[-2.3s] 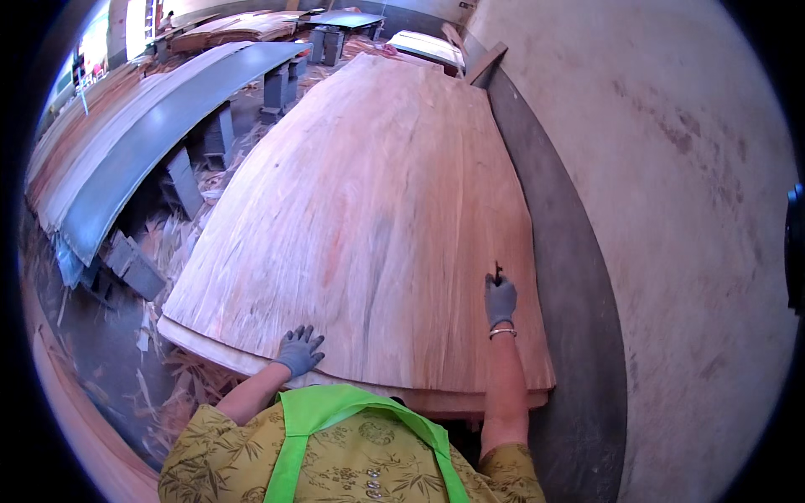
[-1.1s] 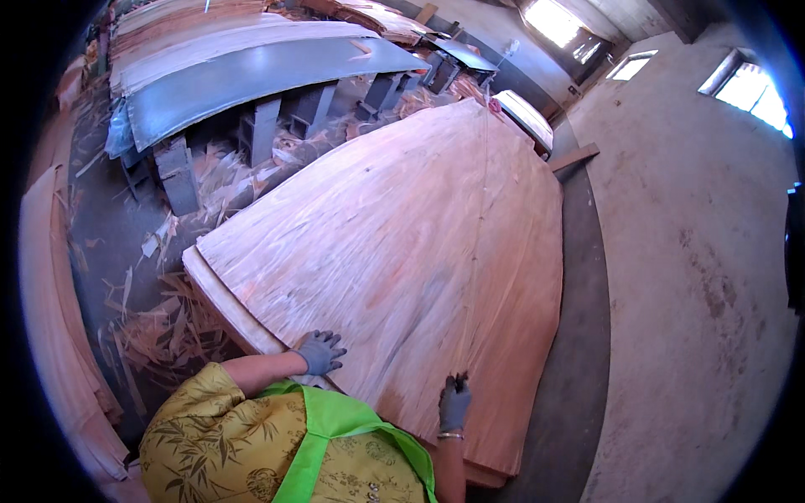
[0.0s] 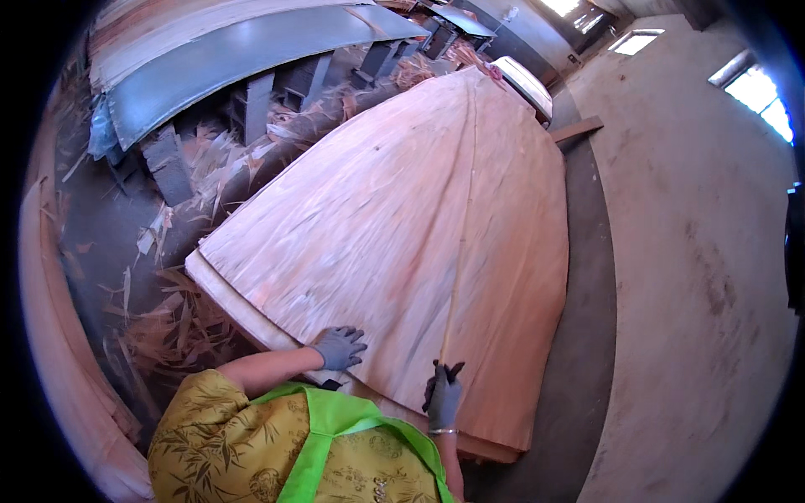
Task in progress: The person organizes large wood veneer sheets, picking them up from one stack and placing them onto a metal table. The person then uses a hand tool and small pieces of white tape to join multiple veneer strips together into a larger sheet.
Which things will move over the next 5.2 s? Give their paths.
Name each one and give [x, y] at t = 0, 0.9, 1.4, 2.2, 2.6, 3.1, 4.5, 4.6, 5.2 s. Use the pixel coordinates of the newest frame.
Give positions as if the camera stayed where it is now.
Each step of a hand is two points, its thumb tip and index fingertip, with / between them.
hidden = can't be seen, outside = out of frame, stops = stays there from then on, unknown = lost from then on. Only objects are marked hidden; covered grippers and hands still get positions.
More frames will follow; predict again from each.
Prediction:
long thin bamboo stick: [464, 226] [369, 205] [269, 151] [225, 90] [204, 63] [216, 34] [267, 2] stops
small black knife: [447, 380] [404, 426] [321, 355] [211, 221] [170, 177] [178, 134] [261, 31] [262, 29] [257, 46]
narrow veneer scrap strip: [365, 21] [365, 21] [365, 21] [365, 21] [365, 21] [365, 21] [365, 21] [365, 21] outside
left hand: [358, 359]/[364, 344] [268, 376]/[269, 364] [171, 354]/[172, 344] [106, 300]/[108, 295] [91, 237]/[94, 232] [80, 231]/[83, 231] [80, 247]/[80, 252] [80, 248]/[80, 253] [86, 239]/[87, 243]
right hand: [441, 366]/[433, 365] [383, 426]/[380, 422] [309, 335]/[300, 333] [204, 207]/[204, 214] [162, 178]/[161, 184] [169, 141]/[178, 146] [251, 33]/[252, 35] [253, 30]/[254, 32] [257, 42]/[257, 45]

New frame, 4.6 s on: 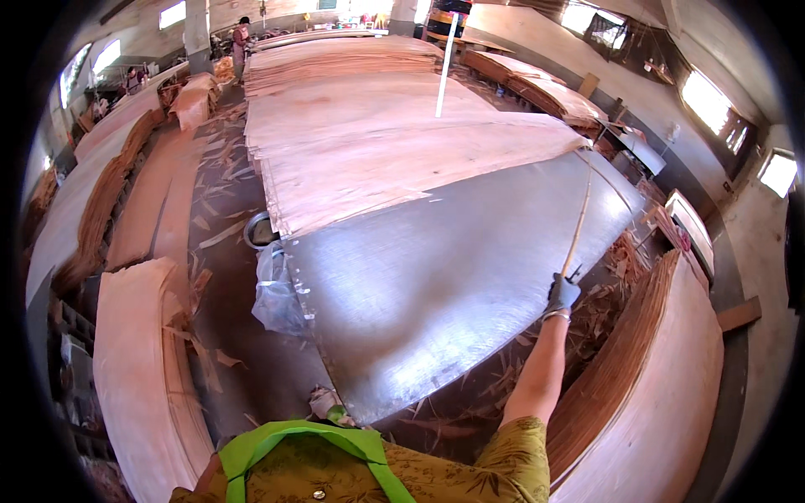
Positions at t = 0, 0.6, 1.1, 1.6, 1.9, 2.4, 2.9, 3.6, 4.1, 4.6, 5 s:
long thin bamboo stick: [580, 223] [583, 224] [603, 245] [568, 257] [550, 280] [520, 361] [488, 353] [418, 208] [354, 161] [289, 118] [284, 96]
small black knife: [571, 279] [561, 304] [598, 328] [548, 373] [505, 424] [460, 450] [396, 478] [345, 272] [292, 224] [253, 170] [248, 147]
narrow veneer scrap strip: [610, 182] [602, 176] [600, 173] [597, 174] [587, 171] [568, 195] hidden hidden hidden hidden hidden
left hand: [246, 443]/[243, 441] [257, 437]/[255, 434] [253, 432]/[250, 430] [254, 418]/[253, 416] [261, 409]/[260, 406] [259, 379]/[262, 377] [227, 383]/[228, 382] [195, 337]/[196, 339] [206, 271]/[209, 271] [223, 172]/[230, 174] [239, 150]/[247, 151]
right hand: [557, 272]/[558, 276] [559, 295]/[558, 300] [589, 329]/[593, 328] [537, 370]/[535, 376] [492, 425]/[490, 434] [396, 498]/outside [384, 456]/[377, 462] [356, 252]/[350, 257] [295, 212]/[291, 219] [255, 165]/[250, 169] [251, 144]/[245, 149]

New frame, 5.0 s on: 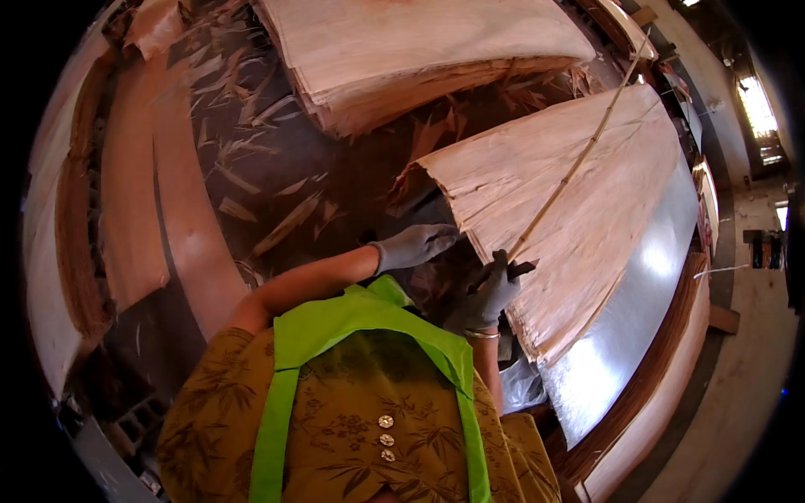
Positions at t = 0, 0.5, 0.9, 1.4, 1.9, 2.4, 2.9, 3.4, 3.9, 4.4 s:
long thin bamboo stick: [581, 160] [548, 84] [473, 42] [436, 49] [457, 54] [467, 55] [488, 48] [503, 85] [428, 125] [338, 185]
small black knife: [509, 273] [466, 172] [502, 206] [496, 235] [494, 233] [486, 209] [494, 181] [445, 102] [387, 103] [389, 103]
large torn veneer sheet: [560, 201] [560, 201] [560, 201] [560, 201] [511, 184] [519, 184] [538, 154] [547, 122] [507, 125] [505, 125]
left hand: [451, 242]/[459, 233] [491, 133]/[494, 128] [403, 95]/[410, 84] [338, 79]/[348, 75] [364, 71]/[374, 70] [368, 78]/[377, 76] [370, 80]/[380, 76] [403, 128]/[407, 123] [383, 174]/[383, 176] [380, 174]/[381, 178]
right hand: [502, 253]/[494, 267] [455, 160]/[452, 164] [492, 198]/[503, 205] [486, 222]/[502, 248] [485, 229]/[487, 238] [470, 194]/[476, 203] [476, 170]/[486, 171] [436, 98]/[449, 102] [387, 107]/[399, 108] [388, 103]/[405, 109]

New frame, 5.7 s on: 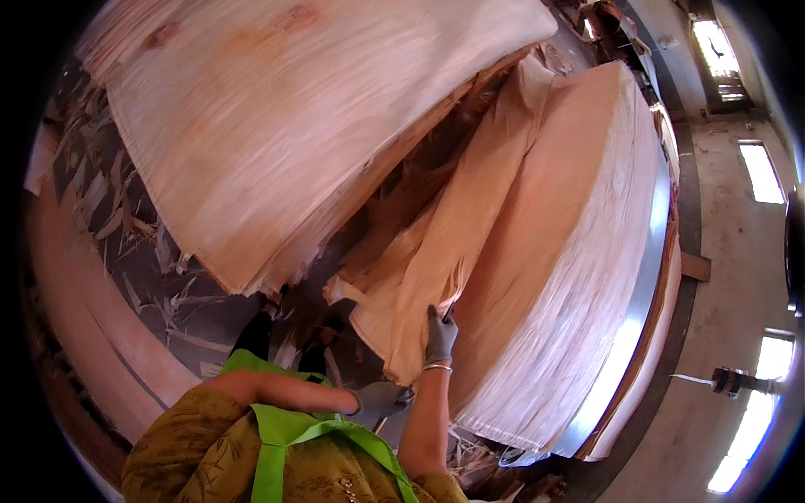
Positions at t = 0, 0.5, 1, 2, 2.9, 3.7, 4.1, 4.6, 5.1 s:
long thin bamboo stick: [381, 424] [394, 432] [406, 482] hidden hidden hidden hidden hidden [544, 453]
small black knife: [448, 313] [454, 342] [503, 387] outside [613, 446] [587, 432] [584, 429] [549, 460] [544, 459]
large torn veneer sheet: [459, 220] [462, 223] [503, 219] [590, 282] [622, 347] [599, 362] [581, 369] [573, 373] [578, 355]
left hand: [408, 405]/[411, 395] [293, 363]/[294, 359] [301, 314]/[299, 310] [401, 334]/[397, 340] [453, 306]/[456, 300] [518, 432]/[516, 430] [471, 398]/[468, 382] [446, 374]/[442, 362] [427, 365]/[425, 351]
right hand: [440, 307]/[434, 312] [440, 336]/[444, 336] [477, 379]/[479, 379] outside/[577, 487] [602, 440]/[600, 435] [577, 432]/[576, 428] [580, 431]/[580, 432] [548, 457]/[550, 459] [543, 457]/[542, 460]

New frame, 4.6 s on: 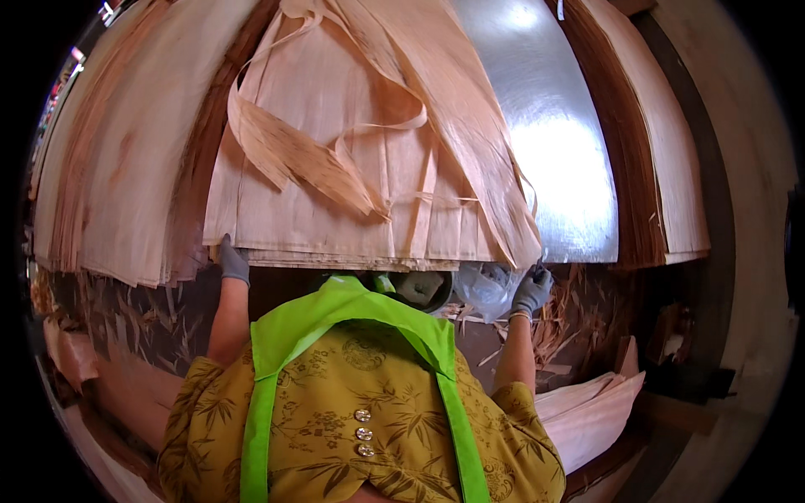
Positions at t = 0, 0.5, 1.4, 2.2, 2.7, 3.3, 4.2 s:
long thin bamboo stick: hidden [520, 266] [516, 297] hidden hidden [493, 280] hidden
large torn veneer sheet: [365, 132] [346, 113] [351, 121] [349, 110] [352, 109] [348, 113] [346, 107]
right hand: [531, 268]/[538, 271] [524, 274]/[529, 279] [516, 321]/[520, 330] [491, 272]/[498, 271] [485, 272]/[502, 259] [493, 291]/[497, 297] [488, 253]/[488, 263]

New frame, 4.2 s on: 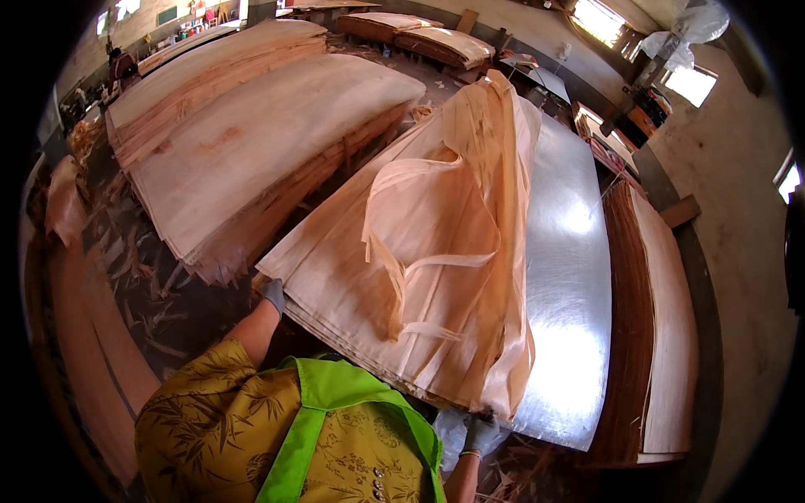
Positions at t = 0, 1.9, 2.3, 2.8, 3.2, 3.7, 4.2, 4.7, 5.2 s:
small black knife: hidden [516, 426] [503, 415] [501, 414] [532, 411] [525, 414] [516, 417] [542, 372] [500, 411]
large torn veneer sheet: [428, 245] [460, 270] [449, 243] [423, 251] [417, 251] [430, 242] [431, 234] [441, 219] [432, 253]
left hand: [278, 278]/[280, 275] [275, 230]/[279, 227] [285, 213]/[283, 199] [272, 246]/[274, 243] [274, 247]/[273, 238] [282, 252]/[281, 246] [278, 243]/[273, 240] [300, 232]/[297, 232] [287, 263]/[284, 257]
right hand: [479, 410]/[476, 418] [511, 427]/[514, 433] [494, 415]/[503, 423] [491, 410]/[496, 413] [520, 410]/[528, 402] [515, 407]/[517, 410] [511, 411]/[514, 420] [535, 371]/[537, 378] [488, 406]/[492, 403]

